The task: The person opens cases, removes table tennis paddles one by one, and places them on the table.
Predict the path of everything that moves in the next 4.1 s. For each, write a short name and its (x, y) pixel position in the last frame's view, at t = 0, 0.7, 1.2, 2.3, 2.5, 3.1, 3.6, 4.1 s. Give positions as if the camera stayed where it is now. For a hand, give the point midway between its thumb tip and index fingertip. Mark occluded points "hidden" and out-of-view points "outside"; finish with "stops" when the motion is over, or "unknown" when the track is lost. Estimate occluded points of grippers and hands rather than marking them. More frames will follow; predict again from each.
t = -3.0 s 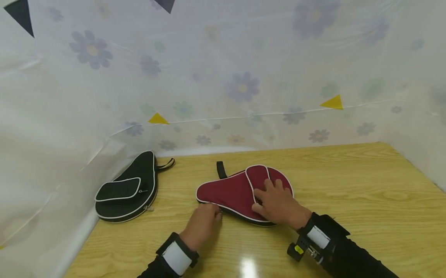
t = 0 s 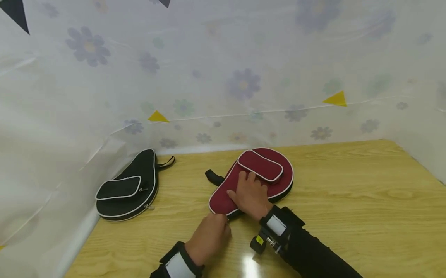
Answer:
right hand: (238, 186) (240, 188) (241, 188) (249, 195) stops

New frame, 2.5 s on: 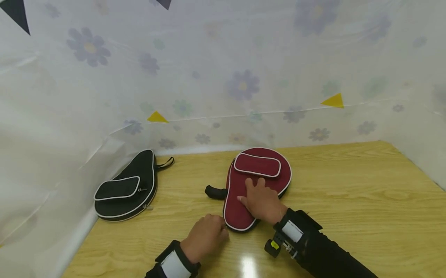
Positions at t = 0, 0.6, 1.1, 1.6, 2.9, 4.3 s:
maroon paddle case: (254, 185) (254, 186) (253, 185) (252, 186) (249, 188) (228, 190)
left hand: (223, 236) (224, 236) (224, 236) (224, 230) (240, 214) (216, 189)

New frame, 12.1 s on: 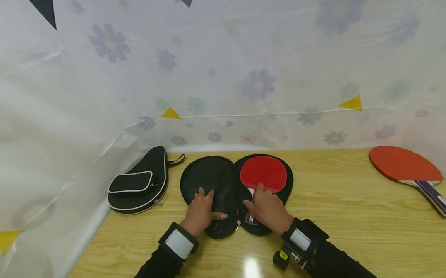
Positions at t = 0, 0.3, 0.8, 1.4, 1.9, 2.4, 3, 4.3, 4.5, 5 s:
red paddle with striped handle: (262, 183) (262, 184) (267, 183) (309, 167) (339, 175) (340, 175) (341, 174) (354, 171) stops
right hand: (254, 200) (257, 199) (267, 200) (308, 182) (339, 190) (341, 187) (343, 191) (357, 191) stops

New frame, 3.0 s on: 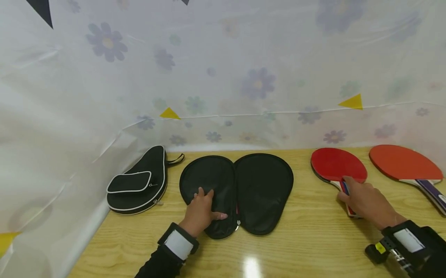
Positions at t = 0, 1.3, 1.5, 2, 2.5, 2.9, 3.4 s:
red paddle with striped handle: (341, 173) (354, 170) stops
right hand: (343, 190) (357, 190) (357, 189) (356, 191) (289, 189) (259, 212) (259, 212)

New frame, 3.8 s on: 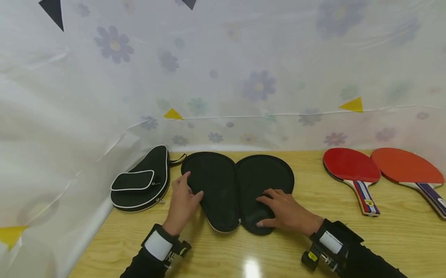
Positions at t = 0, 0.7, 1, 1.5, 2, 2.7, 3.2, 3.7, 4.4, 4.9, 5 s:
maroon paddle case: hidden (255, 188) (258, 185) (260, 187) (259, 190) (260, 190) (260, 190) (260, 191) (260, 193) stops

